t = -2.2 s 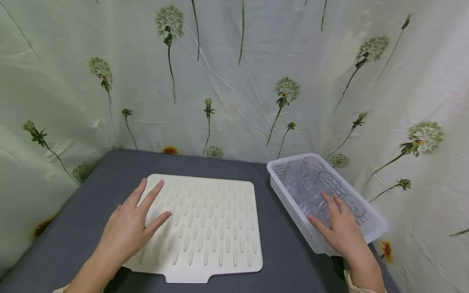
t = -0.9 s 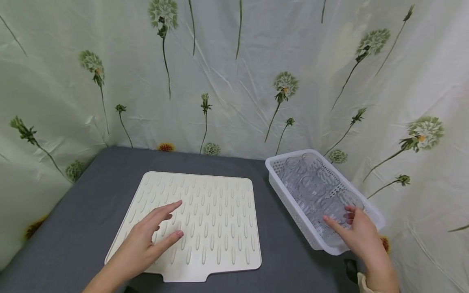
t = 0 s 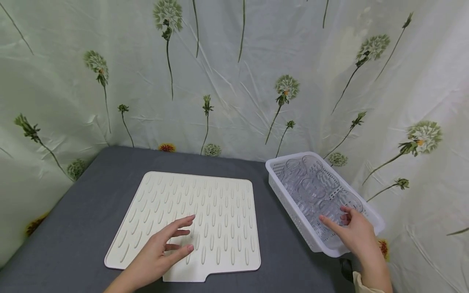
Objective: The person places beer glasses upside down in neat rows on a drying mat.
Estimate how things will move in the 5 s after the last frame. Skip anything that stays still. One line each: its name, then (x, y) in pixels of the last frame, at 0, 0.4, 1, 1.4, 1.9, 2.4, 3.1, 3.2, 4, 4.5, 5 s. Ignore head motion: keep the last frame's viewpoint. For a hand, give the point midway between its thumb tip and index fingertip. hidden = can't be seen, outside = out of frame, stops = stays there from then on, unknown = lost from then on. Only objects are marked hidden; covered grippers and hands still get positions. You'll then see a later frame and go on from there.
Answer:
clear glass beer mug with handle: (332, 225) (332, 225) (333, 225) (333, 224) (335, 223) (338, 221) (340, 217) (340, 216) (334, 211) (322, 209) (309, 208)
left hand: (192, 234) (193, 233) (196, 232) (198, 232) (201, 231) (207, 228) (212, 222) (212, 220) (220, 213) (226, 209) (232, 205)
right hand: (332, 212) (332, 213) (332, 214) (335, 215) (342, 214) (352, 213) (364, 214) (365, 214) (363, 210) (347, 209) (334, 207)

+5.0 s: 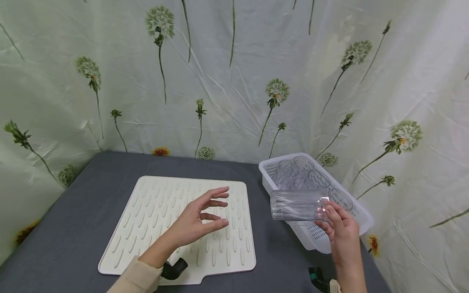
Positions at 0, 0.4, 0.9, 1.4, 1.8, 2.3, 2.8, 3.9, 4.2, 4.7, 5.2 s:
clear glass beer mug with handle: (300, 206) (289, 206) (271, 208) (261, 209) (257, 209) (250, 208) (242, 209) (226, 209) (220, 208) (207, 203) (191, 193)
left hand: (226, 206) (232, 205) (234, 208) (234, 209) (233, 209) (229, 207) (222, 207) (206, 207) (201, 205) (189, 200) (174, 190)
right hand: (324, 204) (313, 205) (293, 206) (285, 208) (281, 207) (271, 208) (263, 211) (248, 217) (249, 220) (257, 217) (266, 216)

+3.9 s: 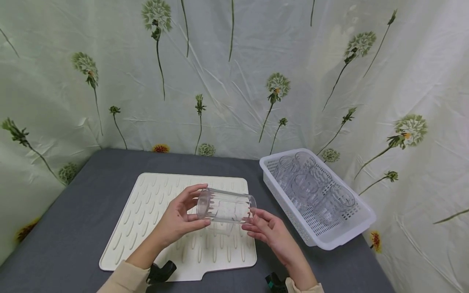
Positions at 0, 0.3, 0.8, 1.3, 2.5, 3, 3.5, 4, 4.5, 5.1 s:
clear glass beer mug with handle: (226, 207) (220, 205) (207, 200) (191, 190) (167, 179) (160, 177) (154, 177) (151, 178) (146, 178) (143, 179)
left hand: (206, 204) (200, 203) (188, 198) (173, 187) (152, 176) (142, 172) (136, 172) (135, 170) stops
right hand: (249, 214) (250, 217) (258, 214) (266, 214) (292, 206) (305, 203) (317, 201) (328, 198) (340, 197) (352, 194)

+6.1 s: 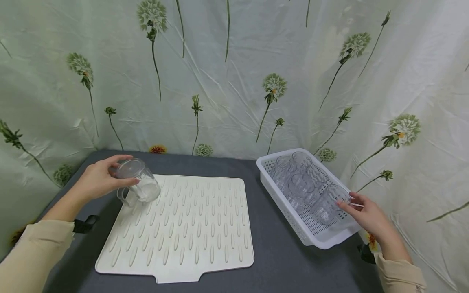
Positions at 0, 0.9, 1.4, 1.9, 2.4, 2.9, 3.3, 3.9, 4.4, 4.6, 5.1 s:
clear glass beer mug with handle: (330, 203) (330, 203) (328, 203) (327, 203) (327, 205) (330, 206) (332, 206) (336, 204) (340, 201) stops
left hand: (132, 170) (137, 169) (136, 170) (134, 170) (129, 169) (124, 168) (128, 171) (141, 182) (148, 191) (151, 193) (159, 197)
right hand: (345, 197) (341, 197) (338, 196) (337, 196) (338, 197) (342, 199) (346, 198) (355, 196) (360, 195) stops

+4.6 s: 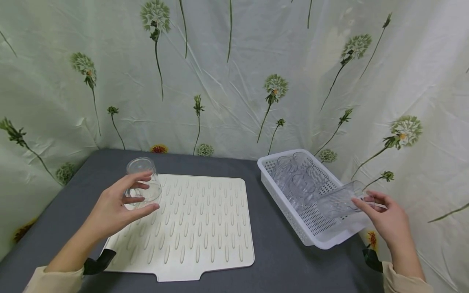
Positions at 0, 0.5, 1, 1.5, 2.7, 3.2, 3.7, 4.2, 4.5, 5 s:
clear glass beer mug with handle: (341, 200) (339, 199) (328, 195) (313, 194) (284, 196) (268, 197) (253, 201) (243, 205) (240, 206) (238, 208)
left hand: (153, 191) (160, 196) (167, 199) (176, 201) (189, 206) (197, 207) (210, 209) (218, 212) (218, 215) (220, 216)
right hand: (362, 195) (362, 193) (352, 192) (336, 191) (307, 191) (290, 193) (276, 195) (266, 199) (261, 199) (258, 201)

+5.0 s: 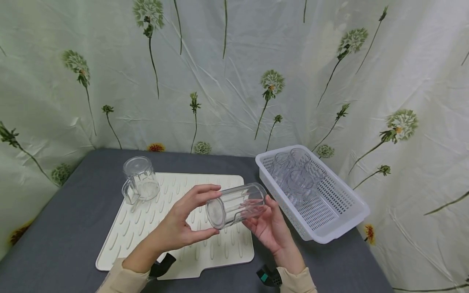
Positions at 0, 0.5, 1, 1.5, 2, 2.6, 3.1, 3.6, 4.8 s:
clear glass beer mug with handle: (236, 205) (235, 207) (231, 207) (224, 199) (215, 193) (208, 188) (203, 185) (199, 183) (194, 182)
left hand: (217, 214) (218, 216) (214, 214) (207, 202) (203, 194) (196, 188) (193, 185) (191, 181) (190, 176)
right hand: (256, 198) (254, 199) (249, 203) (244, 205) (251, 207) (260, 207) (264, 206) (274, 200) (299, 191)

